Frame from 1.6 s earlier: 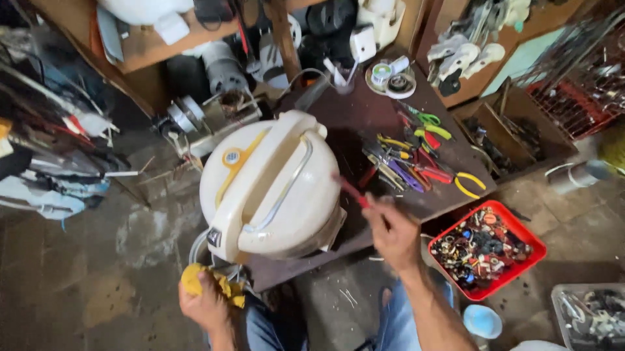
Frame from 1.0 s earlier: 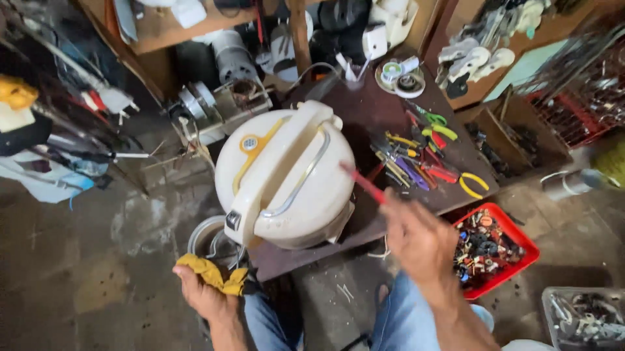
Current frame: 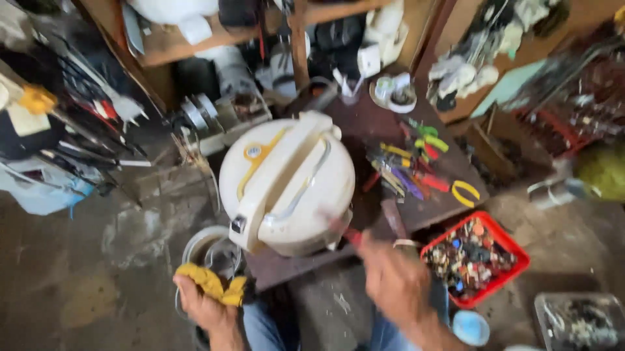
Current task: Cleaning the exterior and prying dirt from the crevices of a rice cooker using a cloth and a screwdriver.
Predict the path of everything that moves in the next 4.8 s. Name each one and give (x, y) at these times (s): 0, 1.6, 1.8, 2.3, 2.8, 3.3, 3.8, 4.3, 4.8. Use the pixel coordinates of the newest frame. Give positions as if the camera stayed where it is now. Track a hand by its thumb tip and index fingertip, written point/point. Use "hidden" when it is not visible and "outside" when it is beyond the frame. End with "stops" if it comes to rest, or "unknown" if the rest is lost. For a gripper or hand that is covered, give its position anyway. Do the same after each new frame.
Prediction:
red toothbrush: (351, 235) (363, 156) (364, 137) (357, 187) (367, 207) (323, 261) (296, 267) (264, 274) (255, 276)
yellow cloth: (212, 283) (218, 280) (220, 278) (219, 277) (219, 276) (221, 282) (217, 256) (217, 260) (215, 262)
left hand: (175, 280)/(194, 280) (187, 271)/(202, 267) (187, 269)/(204, 268) unknown
right hand: (362, 253)/(364, 240) (372, 169)/(368, 162) (389, 157)/(375, 142) (370, 199)/(362, 198) (378, 218)/(377, 209) (339, 266)/(338, 263) (297, 283)/(298, 273) (257, 293)/(261, 281) (242, 297)/(247, 297)

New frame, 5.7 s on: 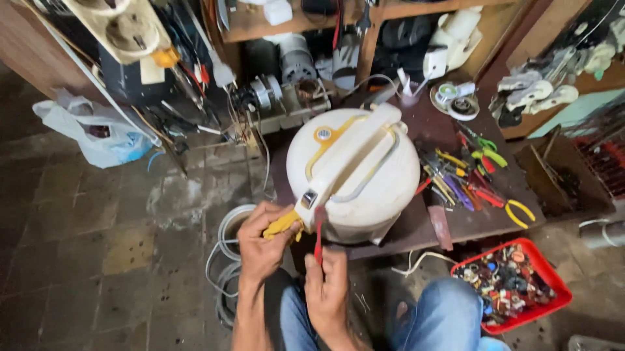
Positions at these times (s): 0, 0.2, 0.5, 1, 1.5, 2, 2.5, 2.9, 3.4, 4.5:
red toothbrush: (318, 244) (313, 242) (308, 242) (304, 236) (310, 228) (306, 246) (315, 240) (326, 248) (312, 240) (324, 229)
yellow cloth: (282, 224) (279, 229) (272, 244) (266, 244) (274, 242) (276, 240) (274, 245) (277, 244) (277, 242) (286, 240)
left hand: (298, 223)/(294, 207) (290, 226)/(290, 212) (271, 232)/(269, 221) (263, 233)/(261, 225) (278, 235)/(272, 225) (280, 233)/(275, 223) (278, 235)/(271, 225) (281, 233)/(274, 224) (282, 236)/(276, 226) (301, 235)/(288, 223)
right hand: (312, 259)/(315, 259) (302, 258)/(306, 260) (294, 259)/(298, 260) (290, 253)/(295, 255) (293, 250)/(299, 252) (297, 263)/(301, 261) (315, 260)/(319, 255) (329, 266)/(330, 257) (323, 263)/(328, 263) (339, 256)/(339, 233)

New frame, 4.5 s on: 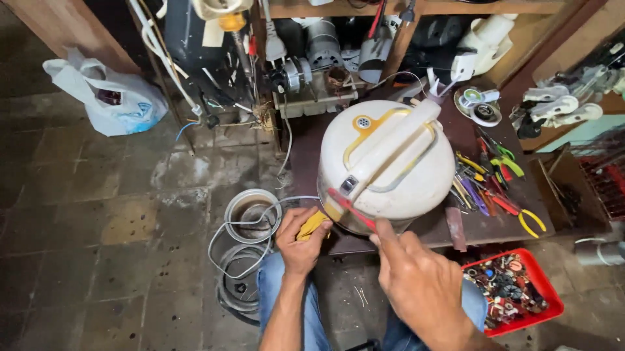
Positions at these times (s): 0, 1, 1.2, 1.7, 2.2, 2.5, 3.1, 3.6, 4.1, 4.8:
red toothbrush: (359, 215) (361, 169) (367, 168) (380, 194) (373, 195) (399, 172) (402, 170) (448, 119) stops
right hand: (373, 243)/(376, 221) (434, 152)/(423, 168) (438, 155)/(399, 159) (426, 243)/(407, 194) (411, 239)/(400, 197) (425, 205)/(416, 179) (437, 202)/(422, 175) (461, 149)/(463, 143) (475, 150)/(470, 141) (460, 139)/(458, 124)

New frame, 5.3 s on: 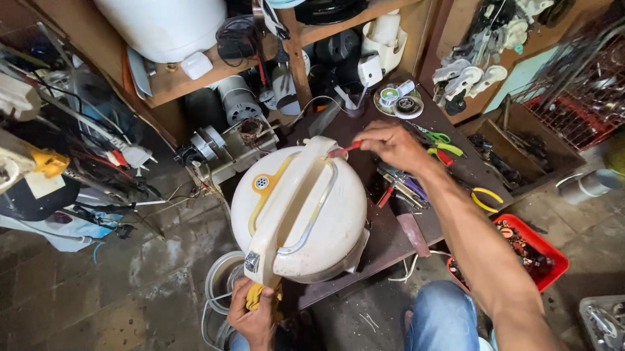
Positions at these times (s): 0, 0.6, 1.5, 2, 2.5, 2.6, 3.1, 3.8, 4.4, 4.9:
red toothbrush: (352, 147) (355, 145) (354, 145) (349, 145) (340, 153) (341, 142) (304, 229) (307, 236) (353, 144) (329, 178)
right hand: (363, 146)/(353, 143) (367, 143)/(358, 141) (367, 153)/(361, 152) (380, 159)/(358, 151) (383, 160)/(360, 158) (387, 160)/(359, 161) (345, 226)/(323, 214) (350, 234)/(327, 221) (369, 153)/(369, 147) (374, 184)/(360, 181)

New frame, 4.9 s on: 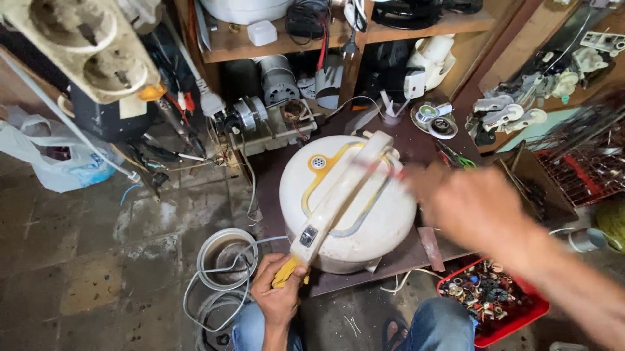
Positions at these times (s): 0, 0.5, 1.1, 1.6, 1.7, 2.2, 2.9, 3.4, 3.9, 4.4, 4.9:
red toothbrush: (389, 172) (379, 152) (401, 129) (381, 160) (349, 202) (332, 213) (294, 240) (318, 255) (356, 227) (348, 238) (339, 237)
right hand: (435, 187)/(419, 182) (434, 183)/(416, 172) (425, 137)/(417, 136) (424, 178)/(400, 178) (394, 210)/(377, 207) (358, 219)/(365, 202) (329, 214)/(347, 213) (368, 258)/(343, 239) (404, 226)/(382, 226) (394, 274)/(372, 236) (376, 261)/(369, 238)

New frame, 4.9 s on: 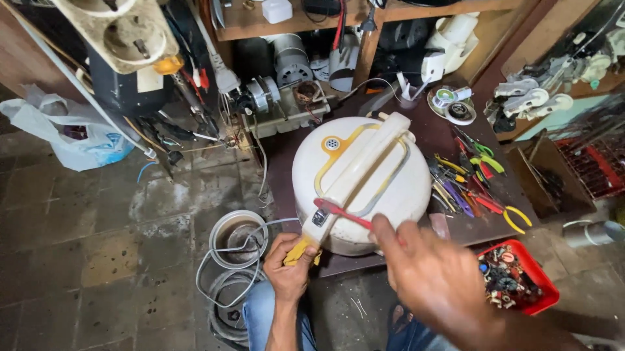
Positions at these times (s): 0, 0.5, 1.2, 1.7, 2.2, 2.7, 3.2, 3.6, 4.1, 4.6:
red toothbrush: (353, 218) (421, 140) (428, 125) (428, 136) (428, 129) (426, 116) (414, 135) (424, 119) (420, 129) (370, 204)
right hand: (390, 243)/(383, 219) (435, 168)/(433, 157) (442, 158)/(431, 145) (440, 145)/(432, 151) (447, 138)/(434, 137) (442, 133)/(435, 130) (448, 148)/(430, 149) (444, 140)/(436, 137) (438, 150)/(421, 148) (410, 217)/(403, 205)

